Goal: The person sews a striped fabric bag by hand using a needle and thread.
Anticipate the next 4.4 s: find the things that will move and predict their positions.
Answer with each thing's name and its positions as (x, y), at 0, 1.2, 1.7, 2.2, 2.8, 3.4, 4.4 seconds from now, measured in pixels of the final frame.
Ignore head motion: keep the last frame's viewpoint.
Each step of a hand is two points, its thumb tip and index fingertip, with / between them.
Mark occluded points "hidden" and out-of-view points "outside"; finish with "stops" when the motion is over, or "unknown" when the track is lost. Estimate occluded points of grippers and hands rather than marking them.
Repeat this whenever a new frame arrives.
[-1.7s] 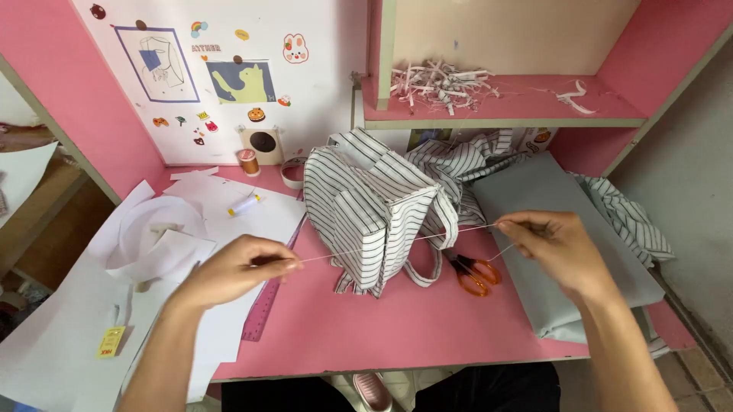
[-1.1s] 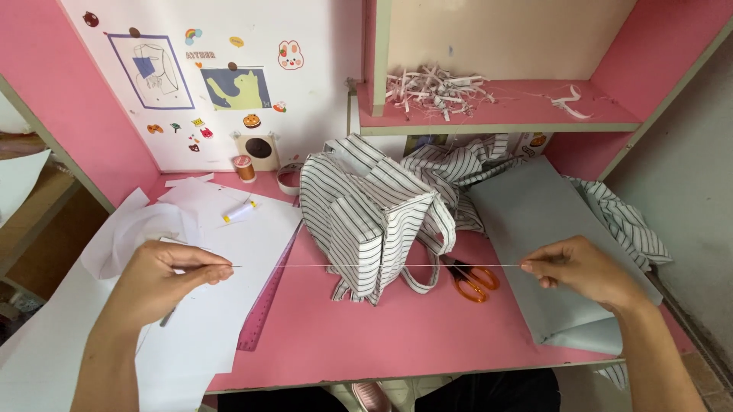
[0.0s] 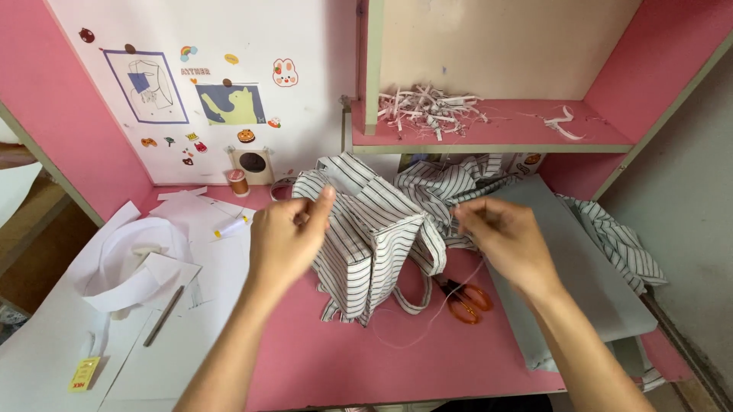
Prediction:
striped fabric bag: (361, 235) (355, 273) (357, 271) (359, 272) (364, 269) (365, 268) (375, 271)
needle with white thread: (456, 246) (504, 305) hidden hidden (373, 307) (372, 306) (383, 349)
left hand: (331, 192)/(322, 239) (330, 322)/(329, 306) (327, 323)/(327, 308) (337, 325)/(325, 299) (361, 302)/(363, 301) (362, 301)/(363, 301) (366, 333)/(377, 340)
right hand: (457, 210)/(453, 225) (585, 281)/(591, 281) unknown

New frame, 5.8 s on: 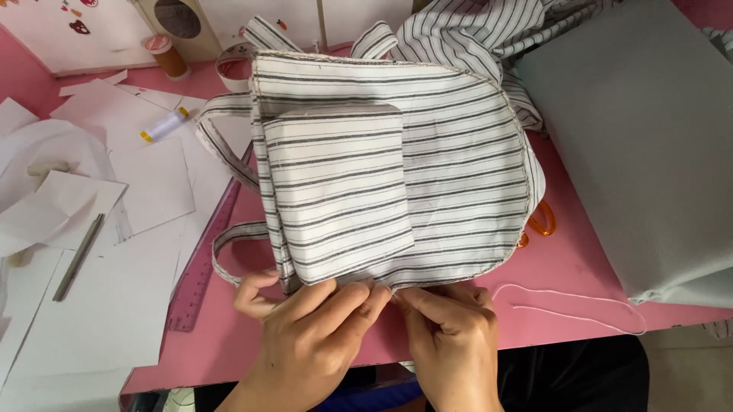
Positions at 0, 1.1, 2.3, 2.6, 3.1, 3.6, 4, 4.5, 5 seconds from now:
striped fabric bag: (387, 172) (398, 175) (378, 172) (379, 172) (372, 175) (374, 179) stops
needle with white thread: (395, 292) (399, 291) (384, 293) (395, 298) (513, 307) (506, 285) (390, 275) stops
left hand: (359, 277)/(379, 298) (367, 290)/(385, 291) (338, 289)/(366, 302) (337, 291)/(366, 300) (342, 276)/(364, 290) (349, 269)/(357, 265) (353, 262)/(362, 261) stops
right hand: (405, 298)/(391, 293) (411, 298)/(403, 295) (401, 294)/(394, 298) (419, 294)/(413, 293) (718, 263)/(700, 261) (714, 262)/(711, 232) (405, 290)/(400, 278) (395, 284)/(392, 278) (399, 285)/(396, 270)

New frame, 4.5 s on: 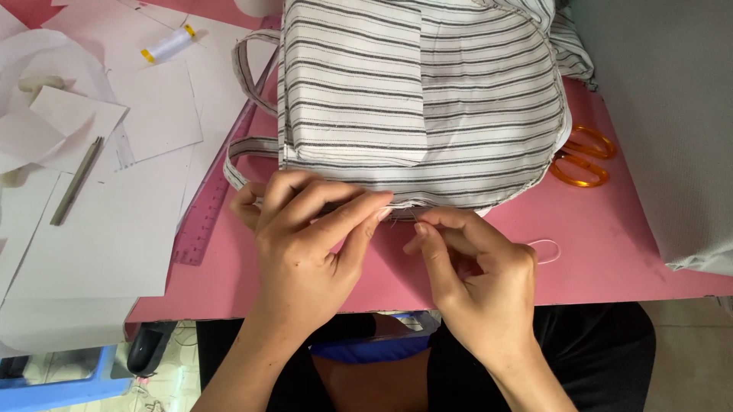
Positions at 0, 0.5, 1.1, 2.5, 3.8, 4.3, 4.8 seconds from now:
needle with white thread: (410, 220) (413, 218) (412, 218) (388, 250) hidden hidden (410, 299)
left hand: (382, 198)/(389, 197) (379, 194)/(389, 197) (381, 195)/(391, 196) (376, 194)/(387, 197) (381, 207)/(388, 204) (382, 207)/(390, 205) (380, 219)/(378, 187)
right hand: (424, 228)/(420, 222) (428, 230)/(424, 215) (427, 231)/(423, 215) (410, 258)/(399, 254) unknown

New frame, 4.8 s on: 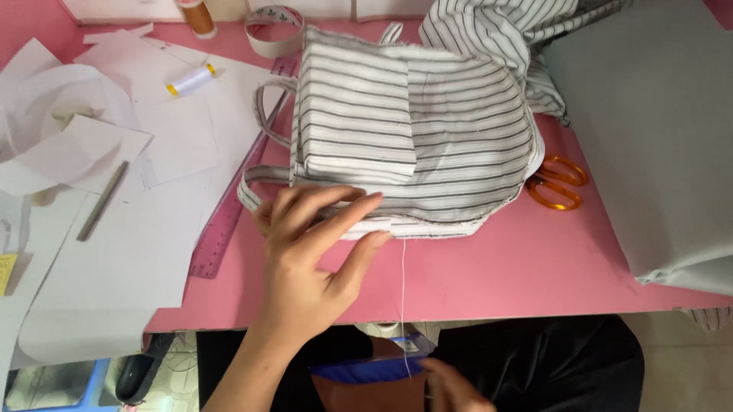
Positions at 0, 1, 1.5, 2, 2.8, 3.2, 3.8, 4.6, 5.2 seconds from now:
striped fabric bag: (412, 135) (391, 128) (404, 136) (392, 147) (387, 142) (389, 137) (390, 142) (388, 141) (383, 141)
needle with white thread: (403, 315) (386, 199) (404, 181) (396, 192) (381, 202) (377, 206) (450, 223) (397, 248) (394, 277)
left hand: (375, 227)/(373, 200) (294, 208)/(298, 194) (325, 216)/(333, 194) (326, 214)/(332, 208) (353, 221)/(343, 179) (367, 210)/(368, 204) (375, 205)/(377, 199) (370, 198)/(375, 197) (366, 189)/(370, 187)
right hand: (447, 372)/(437, 354) (399, 199)/(388, 181) (420, 187)/(407, 174) (411, 198)/(394, 180) (389, 202)/(372, 199) (394, 215)/(380, 198) (469, 228)/(445, 223) (408, 258)/(389, 282) (395, 306)/(372, 308)

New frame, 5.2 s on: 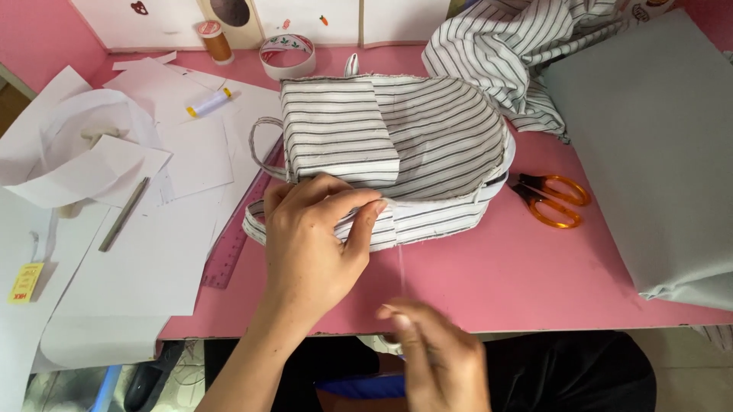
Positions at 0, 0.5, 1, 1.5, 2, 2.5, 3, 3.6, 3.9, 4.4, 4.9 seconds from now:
striped fabric bag: (392, 158) (391, 158) (406, 145) (422, 159) (422, 160) (423, 163) (408, 165) (409, 168) (408, 161) (396, 159) (393, 159)
needle with white thread: (402, 286) (448, 342) (403, 245) (410, 252) (411, 247) (411, 250) (406, 256) (410, 248) (424, 238) (396, 219) (396, 222)
left hand: (376, 202)/(380, 200) (379, 205)/(382, 204) (394, 212)/(403, 224) (394, 224)/(398, 243) (397, 224)/(400, 237) (383, 220)/(399, 247) (389, 233)/(393, 252) (403, 218)/(403, 230) (392, 211)/(394, 221) (377, 207)/(384, 215) (382, 208)/(387, 216)
right hand: (403, 315)/(381, 316) (537, 250)/(532, 232) (408, 254)/(395, 239) (419, 259)/(405, 249) (419, 258)/(405, 251) (417, 255)/(404, 255) (417, 258)/(405, 257) (414, 254)/(407, 250) (418, 246)/(414, 232) (397, 226)/(392, 224) (400, 227)/(390, 222)

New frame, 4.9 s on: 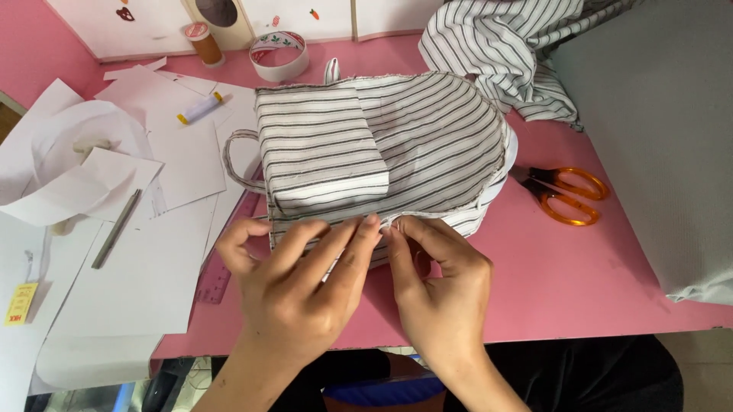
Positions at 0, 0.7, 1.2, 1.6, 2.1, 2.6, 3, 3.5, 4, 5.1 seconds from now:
striped fabric bag: (380, 160) (371, 163) (369, 163) (368, 162) (368, 163) (371, 163) (373, 163) (390, 160) (399, 164) (394, 168)
needle with white thread: (388, 228) (384, 225) (388, 236) (379, 235) (370, 229) (389, 236) (468, 276) (399, 262) stops
left hand: (369, 215)/(374, 224) (358, 222)/(360, 235) (358, 217)/(360, 228) (355, 218)/(358, 226) (353, 213)/(358, 227) (355, 214)/(362, 224) (345, 212)/(361, 239) (376, 231)/(388, 249) (374, 233)/(390, 255) (377, 250)/(391, 266)
right hand: (393, 233)/(381, 228) (390, 235)/(390, 215) (394, 241)/(387, 230) (399, 233)/(380, 231) (378, 245)/(367, 231) (404, 261)/(401, 225) (486, 244)/(482, 224) (408, 273)/(400, 261) (410, 270)/(398, 266) (410, 263)/(399, 263)

